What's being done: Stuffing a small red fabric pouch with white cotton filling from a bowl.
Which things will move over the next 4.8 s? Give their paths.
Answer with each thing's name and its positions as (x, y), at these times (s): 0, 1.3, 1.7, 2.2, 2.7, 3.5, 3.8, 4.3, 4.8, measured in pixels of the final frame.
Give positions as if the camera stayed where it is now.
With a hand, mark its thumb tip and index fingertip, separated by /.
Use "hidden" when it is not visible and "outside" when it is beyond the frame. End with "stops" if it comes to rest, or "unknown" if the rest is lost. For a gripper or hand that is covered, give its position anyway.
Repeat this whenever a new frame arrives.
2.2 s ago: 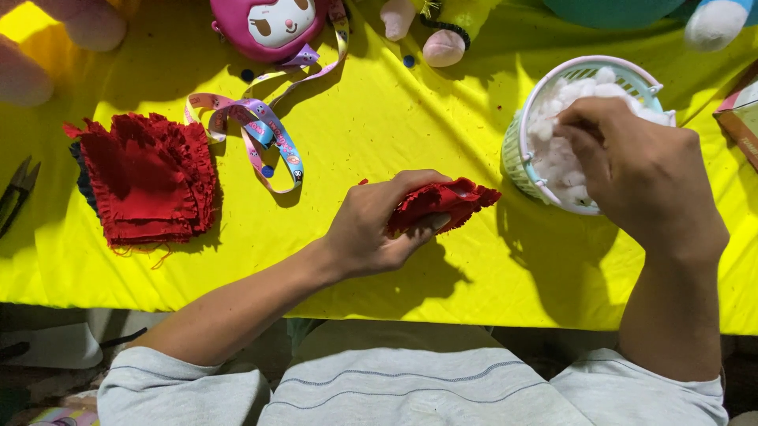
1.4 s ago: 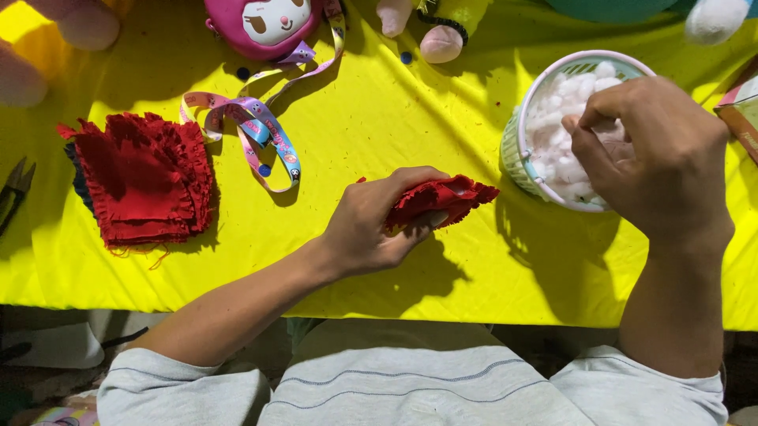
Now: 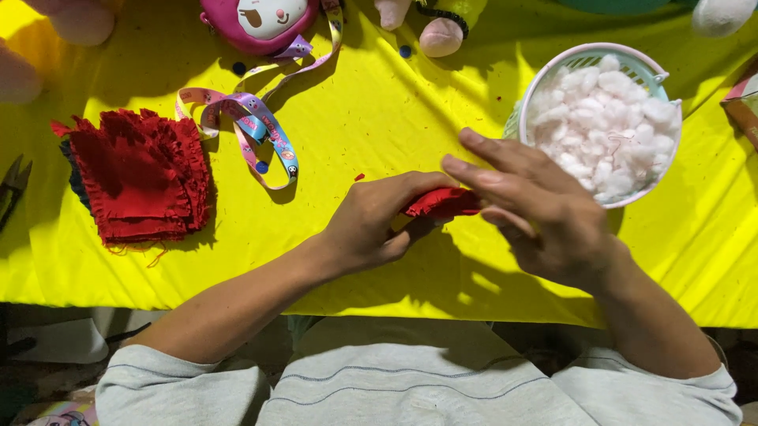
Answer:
right hand: (478, 211)/(462, 174) (469, 228)/(457, 196) (465, 225)/(459, 199) (462, 228)/(462, 203) (466, 229)/(456, 204) (474, 222)/(474, 201) (485, 216)/(472, 201) (479, 218)/(473, 202) (490, 222)/(475, 211)

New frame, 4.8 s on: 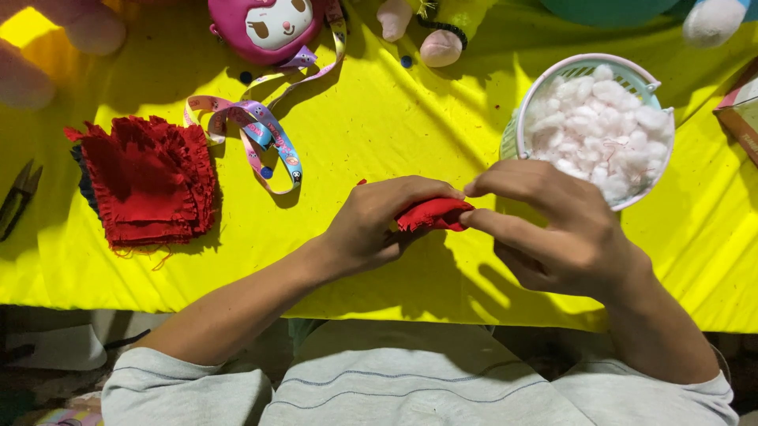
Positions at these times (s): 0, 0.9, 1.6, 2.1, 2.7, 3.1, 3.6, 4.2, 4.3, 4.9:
small red fabric pouch: (434, 214) (445, 211) (445, 210) (443, 213) (439, 213) (435, 213) (432, 218) (438, 227) (435, 229) (428, 232)
small white cotton tuft: hidden hidden hidden (545, 130) (460, 211) hidden hidden hidden hidden hidden
left hand: (436, 219)/(453, 196) (439, 229)/(453, 193) (439, 228)/(451, 193) (430, 221)/(449, 192) (435, 230)/(452, 196) (434, 228)/(452, 193) (433, 230)/(448, 200) (432, 242)/(448, 204) (429, 238)/(446, 203) (429, 252)/(444, 212)
right hand: (487, 223)/(472, 213) (546, 141)/(549, 122) (568, 141)/(558, 119) (540, 124)/(563, 135) (507, 212)/(479, 205) (479, 236)/(462, 202) (473, 245)/(456, 218) (467, 253)/(450, 221) (462, 260)/(444, 219) (448, 260)/(439, 235)

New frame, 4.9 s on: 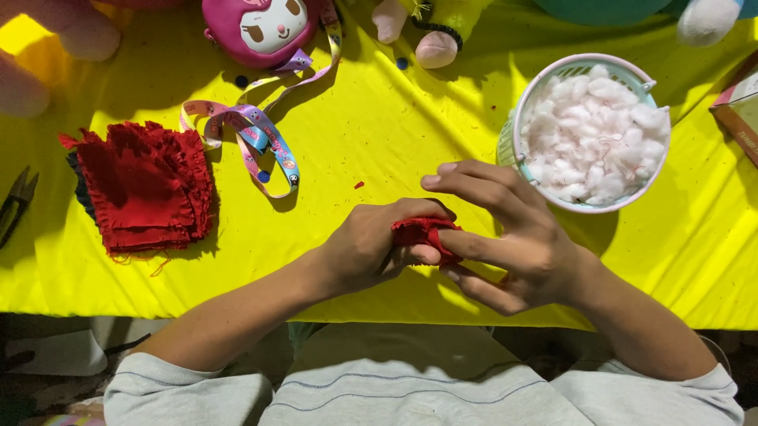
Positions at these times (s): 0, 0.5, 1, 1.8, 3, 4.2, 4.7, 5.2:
small red fabric pouch: (424, 235) (420, 229) (412, 244) (420, 203) (422, 232) (428, 235) (437, 235) (436, 230)
left hand: (426, 256)/(441, 215) (431, 251)/(435, 218) (432, 258)/(435, 230) (426, 224)/(431, 183) (419, 233)/(432, 205) (427, 241)/(439, 209) (431, 240)/(441, 209) (427, 230)/(441, 201)
right hand: (445, 264)/(435, 239) (433, 263)/(430, 238) (428, 267)/(421, 256) (454, 229)/(441, 202) (430, 262)/(414, 236) (450, 257)/(433, 232) (485, 249)/(469, 224) (544, 128)/(544, 107)

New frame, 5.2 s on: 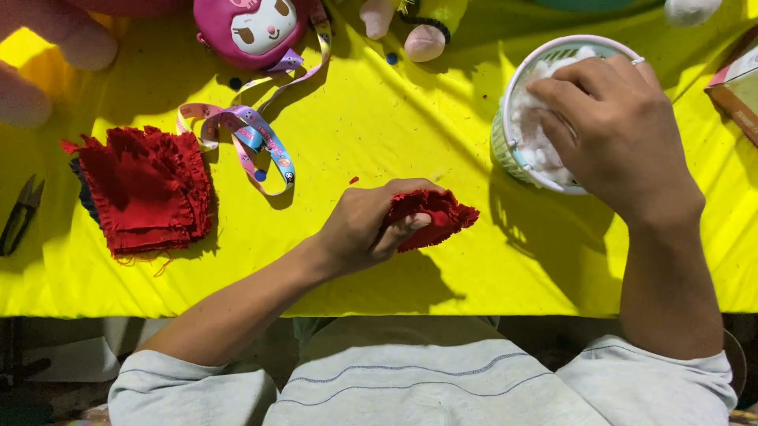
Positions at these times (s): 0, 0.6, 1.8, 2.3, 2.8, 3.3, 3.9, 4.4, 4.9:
small red fabric pouch: (431, 218) (434, 214) (426, 196) (421, 202) (422, 204) (413, 205) (414, 215) (425, 232) (424, 229)
left hand: (422, 218)/(435, 189) (428, 222)/(438, 189) (432, 215)/(431, 176) (430, 218)/(431, 181) (432, 221)/(433, 184) (423, 217)/(425, 183) (426, 230)/(428, 195) (426, 247)/(432, 212) (426, 238)/(435, 212)
right hand: (537, 114)/(535, 92) (487, 186)/(475, 168) (466, 195)/(466, 182) (455, 202)/(440, 188) (452, 208)/(447, 197) (438, 234)/(416, 211) (443, 246)/(425, 217) (449, 263)/(429, 235) (441, 247)/(444, 230)

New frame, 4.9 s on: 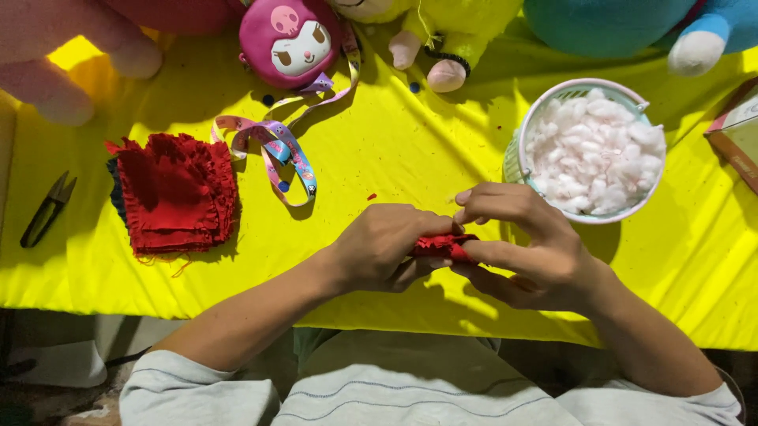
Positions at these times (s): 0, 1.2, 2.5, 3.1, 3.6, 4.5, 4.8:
small red fabric pouch: (443, 246) (441, 233) (438, 212) stops
left hand: (443, 256)/(453, 231) (448, 251)/(463, 208) (441, 234)/(445, 189) stops
right hand: (460, 263)/(463, 248) (469, 246)/(466, 242) (531, 159)/(534, 150) (564, 148)/(552, 147) (570, 151)/(550, 153) (564, 147)/(551, 139) (545, 147)/(553, 144)

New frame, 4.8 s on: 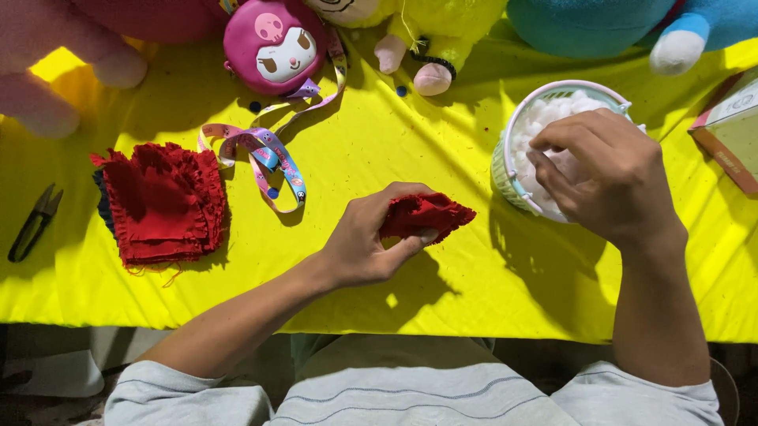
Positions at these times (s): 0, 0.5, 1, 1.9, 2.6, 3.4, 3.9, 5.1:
small red fabric pouch: (425, 217) (428, 217) (426, 230) (431, 232) (433, 237) (438, 240) (437, 243) (436, 222)
left hand: (430, 239)/(431, 195) (430, 237)/(434, 196) (431, 242)/(445, 213) (433, 243)/(446, 214) (439, 252)/(452, 225) (436, 250)/(449, 229) (438, 252)/(452, 232) (428, 239)/(445, 207)
right hand: (531, 149)/(538, 146) (536, 142)/(530, 131) (463, 230)/(459, 220) (454, 258)/(443, 233) (458, 252)/(445, 234) (462, 252)/(456, 234) (457, 256)/(459, 240) (541, 157)/(545, 152)

